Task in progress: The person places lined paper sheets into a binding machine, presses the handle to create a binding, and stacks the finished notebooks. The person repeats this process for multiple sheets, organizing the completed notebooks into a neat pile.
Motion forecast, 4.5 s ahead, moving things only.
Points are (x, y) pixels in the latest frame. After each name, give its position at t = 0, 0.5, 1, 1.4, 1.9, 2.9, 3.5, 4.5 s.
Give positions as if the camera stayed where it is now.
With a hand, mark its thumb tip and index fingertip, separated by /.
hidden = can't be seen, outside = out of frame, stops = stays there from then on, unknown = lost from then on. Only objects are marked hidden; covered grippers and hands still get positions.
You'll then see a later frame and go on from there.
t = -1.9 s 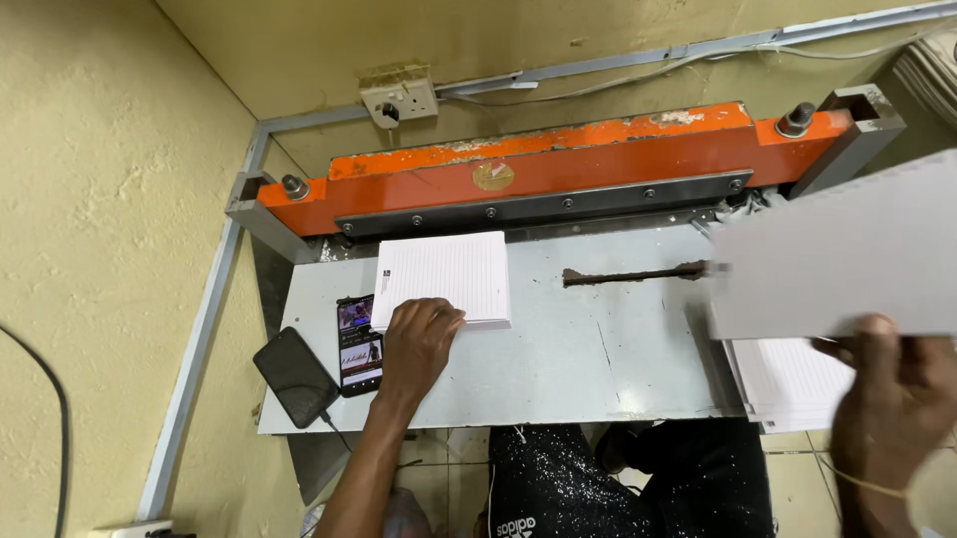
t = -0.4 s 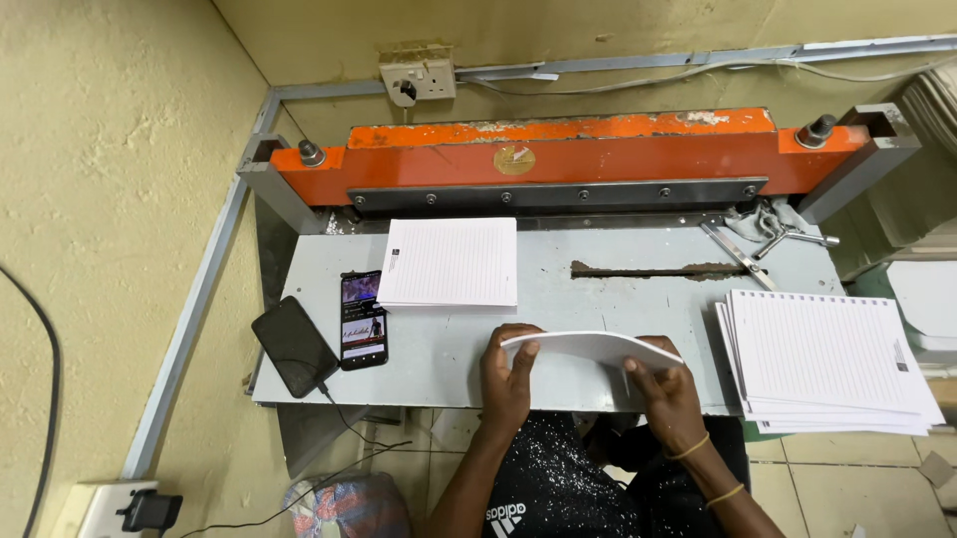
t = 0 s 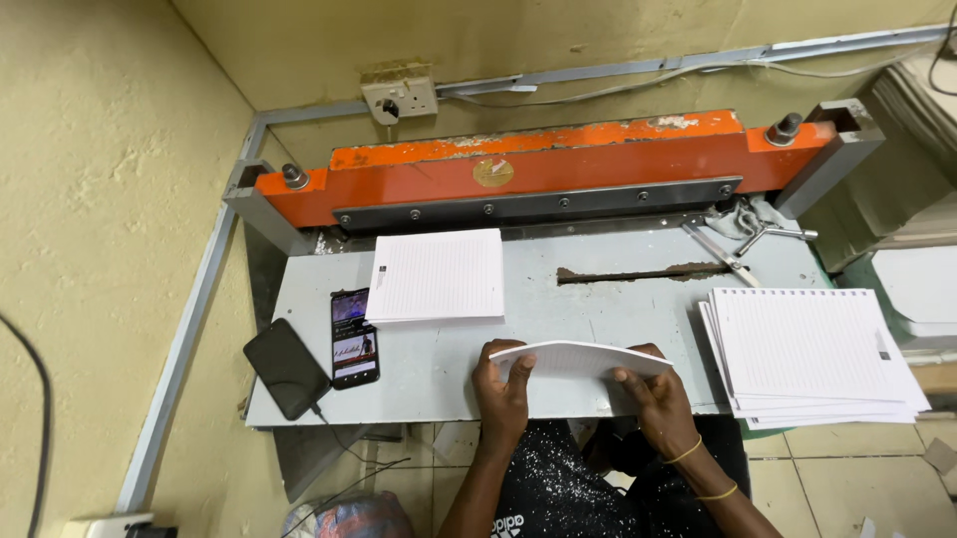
bunch of lined paper sheets: (580, 359) (621, 278) (630, 248) (632, 248) (630, 249) (801, 338) stops
bunch of lined paper sheets: (437, 275) (437, 275) (437, 275) (437, 275) (437, 275) (439, 271) (520, 366) (619, 328)
left hand: (531, 355)/(523, 348) (572, 276)/(553, 273) (570, 271)/(559, 259) (574, 268)/(562, 252) (522, 369)/(525, 356) (449, 300)/(450, 297) (426, 368)/(445, 352) (567, 316)/(559, 313)
right hand: (618, 373)/(617, 370) (645, 317)/(638, 325) (649, 274)/(646, 280) (651, 274)/(650, 278) (649, 273)/(654, 274) (737, 366)/(722, 349) (572, 361)/(560, 358) (647, 379)/(637, 392)

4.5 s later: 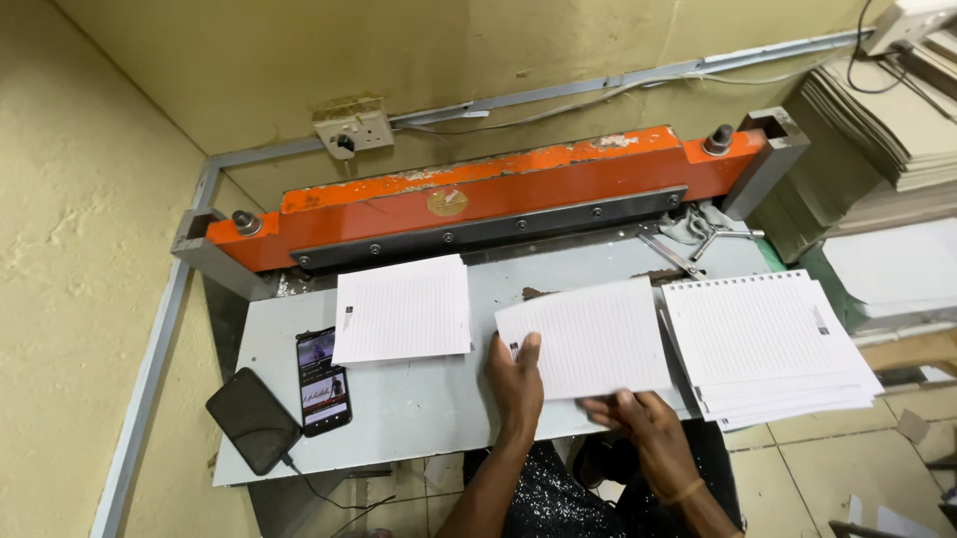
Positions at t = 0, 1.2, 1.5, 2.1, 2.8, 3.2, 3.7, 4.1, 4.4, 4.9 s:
bunch of lined paper sheets: (586, 341) (584, 265) (587, 261) (752, 259) (752, 323) stops
bunch of lined paper sheets: (401, 309) (401, 309) (401, 309) (401, 309) (413, 335) (498, 390) (558, 384) (564, 352) (581, 301) (589, 264)
left hand: (534, 335)/(528, 332) (535, 305)/(522, 293) (474, 392)/(476, 381) (419, 347)/(419, 337) (407, 368)/(411, 363) (404, 399)/(421, 380) (496, 382)/(497, 372) (511, 350)/(502, 339) (533, 299)/(518, 297) (533, 284)/(523, 274)
right hand: (619, 389)/(612, 403) (612, 287)/(612, 289) (610, 284)/(613, 285) (771, 318)/(759, 341) (538, 347)/(504, 373) (549, 382)/(535, 376) (599, 389)/(597, 382) (612, 403)/(599, 399) (600, 338)/(592, 344) (604, 287)/(601, 291)

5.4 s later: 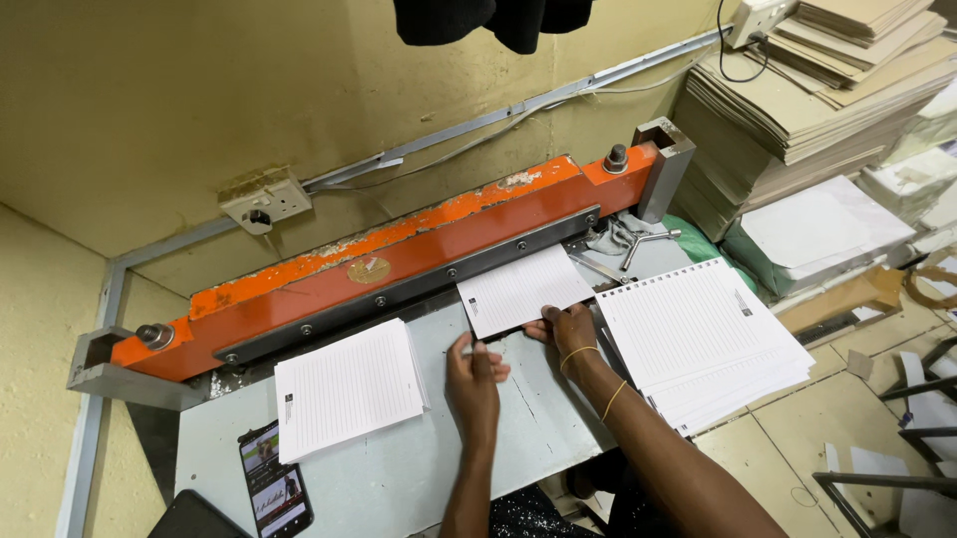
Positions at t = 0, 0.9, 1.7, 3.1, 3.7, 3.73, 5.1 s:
bunch of lined paper sheets: (523, 291) (651, 272) (677, 317) stops
bunch of lined paper sheets: (347, 389) (347, 389) (354, 396) (523, 360) (521, 292) (521, 292) (516, 334)
left hand: (480, 347)/(467, 336) (369, 420)/(365, 413) (353, 442)/(356, 429) (474, 369)/(466, 367) (472, 333)/(464, 323) (472, 331)/(463, 322) (365, 423)/(366, 415)
right hand: (547, 307)/(550, 308) (669, 322)/(677, 349) (438, 386)/(418, 419) (556, 407)/(547, 420) (541, 314)/(539, 319) (541, 313)/(540, 317) (545, 335)/(552, 344)

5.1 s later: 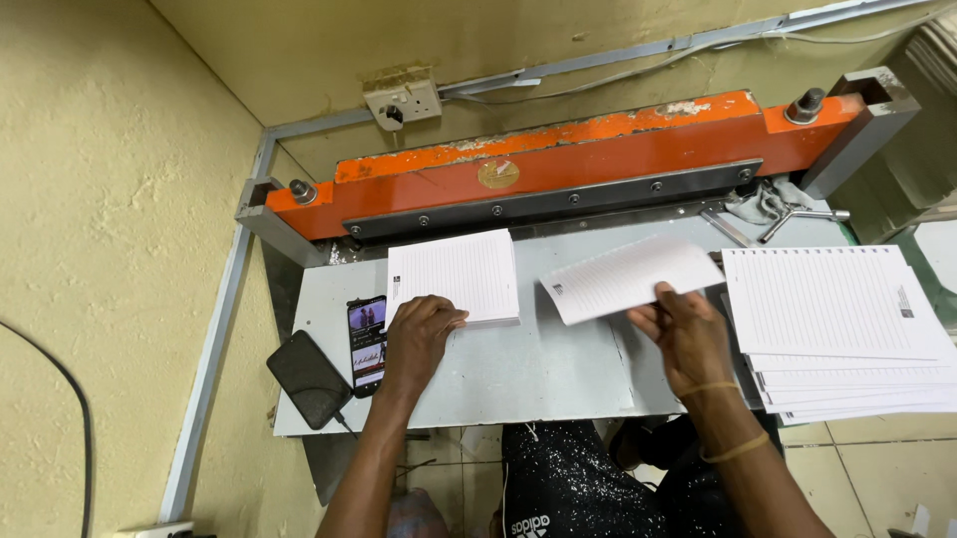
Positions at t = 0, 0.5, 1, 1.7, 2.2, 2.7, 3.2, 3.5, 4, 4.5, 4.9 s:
bunch of lined paper sheets: (631, 278) (822, 299) (822, 299) (822, 299) (822, 299) (822, 299) (822, 299) (822, 299) (822, 299) (822, 299) hidden
bunch of lined paper sheets: (452, 276) (456, 285) (554, 377) (610, 361) (616, 315) (633, 247) (639, 241) (634, 241) (627, 245) (729, 277) (838, 311)
bunch of lined paper sheets: hidden hidden (449, 283) (449, 283) (449, 283) (449, 283) (449, 283) (449, 283) (449, 283) (452, 279) (472, 321)
left hand: (463, 323)/(466, 315) (452, 315)/(451, 309) (456, 396)/(449, 374) (551, 363)/(550, 352) (567, 308)/(554, 303) (574, 272)/(565, 261) (586, 261)/(572, 250) (571, 352)/(570, 335) (464, 327)/(463, 319) (462, 311)/(465, 305) (465, 355)/(468, 354)
right hand: (664, 285)/(668, 296) (799, 374)/(798, 335) (601, 383)/(600, 371) (652, 373)/(649, 363) (655, 365)/(639, 378) (657, 275)/(652, 279) (667, 267)/(667, 266) (664, 265)/(677, 266) (653, 270)/(654, 272) unknown

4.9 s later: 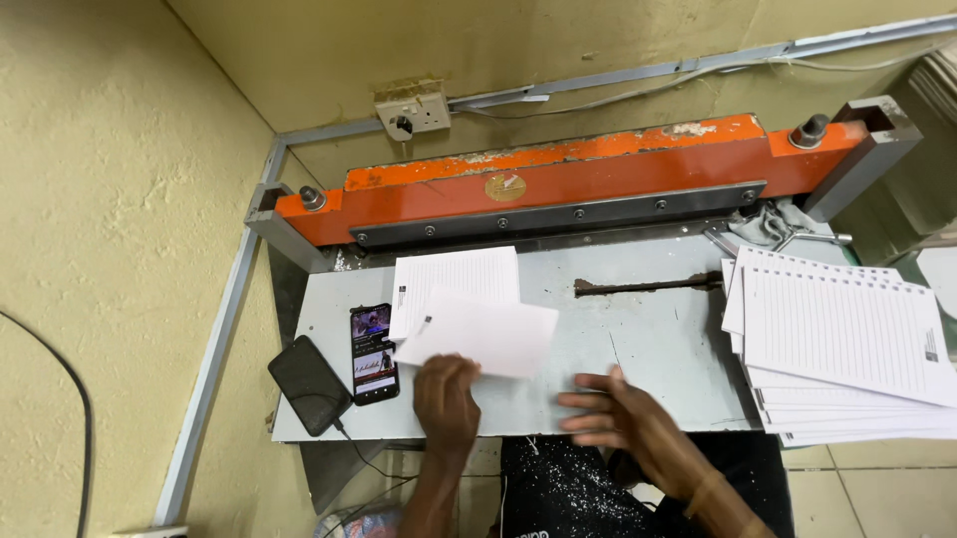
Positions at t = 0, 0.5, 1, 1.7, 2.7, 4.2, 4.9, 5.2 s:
bunch of lined paper sheets: (477, 333) (576, 387) (606, 376) (639, 282) (646, 258) (849, 336) (847, 344) (847, 344)
bunch of lined paper sheets: hidden (455, 294) (455, 294) (455, 294) (455, 294) (455, 294) (450, 286) (553, 340)
left hand: (469, 367)/(472, 366) (499, 372)/(492, 366) (547, 378)/(546, 367) (578, 296)/(573, 297) (590, 275)/(576, 261) (475, 330)/(476, 323) (423, 360)/(417, 355) (497, 353)/(497, 335)
right hand: (614, 374)/(578, 379) (625, 397)/(631, 404) (646, 397)/(641, 396) (652, 314)/(643, 320) (664, 280)/(665, 282) (833, 408)/(827, 369) (486, 282)/(479, 279) (613, 356)/(620, 363)

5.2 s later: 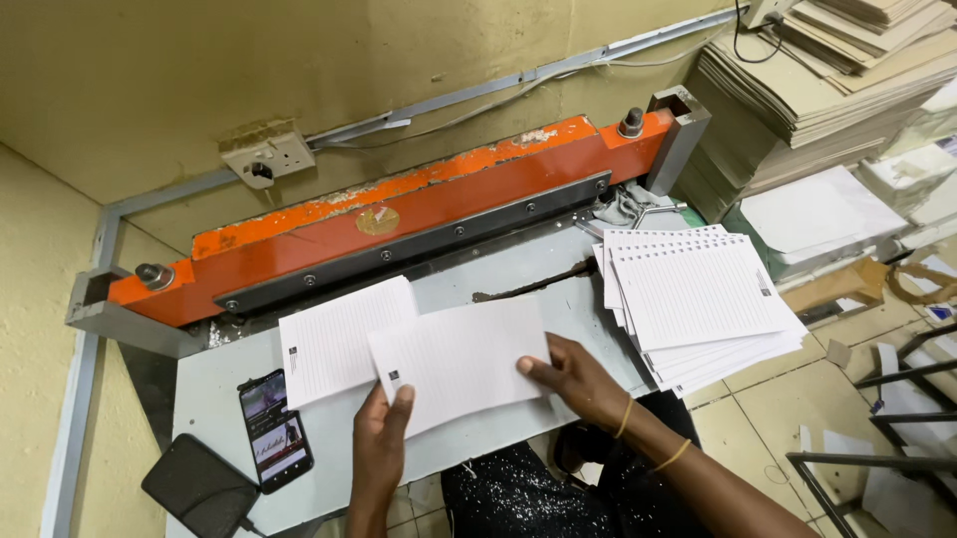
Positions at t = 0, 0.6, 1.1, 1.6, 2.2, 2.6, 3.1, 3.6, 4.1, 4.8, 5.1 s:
bunch of lined paper sheets: (461, 362) (524, 380) (517, 301) (527, 262) (526, 261) (531, 260) (671, 229) (673, 290) stops
bunch of lined paper sheets: (344, 341) (344, 341) (344, 341) (344, 341) (344, 341) (344, 341) (344, 341) (347, 336) (437, 379) (515, 377) (521, 361)
left hand: (407, 392)/(406, 371) (477, 392)/(464, 378) (475, 309)/(465, 308) (479, 297)/(465, 288) (489, 328)/(477, 313) (385, 387)/(384, 375) (382, 375)/(380, 369) (357, 375)/(369, 358) (338, 440)/(316, 425) (466, 395)/(457, 380) (472, 370)/(443, 360)
right hand: (517, 362)/(527, 366) (566, 382)/(561, 384) (551, 333)/(549, 347) (555, 279)/(550, 283) (558, 275)/(562, 279) (556, 276)/(555, 279) (695, 284)/(690, 297) (602, 347)/(587, 341) (482, 369)/(462, 355) (556, 379)/(552, 377) (572, 382)/(568, 379)

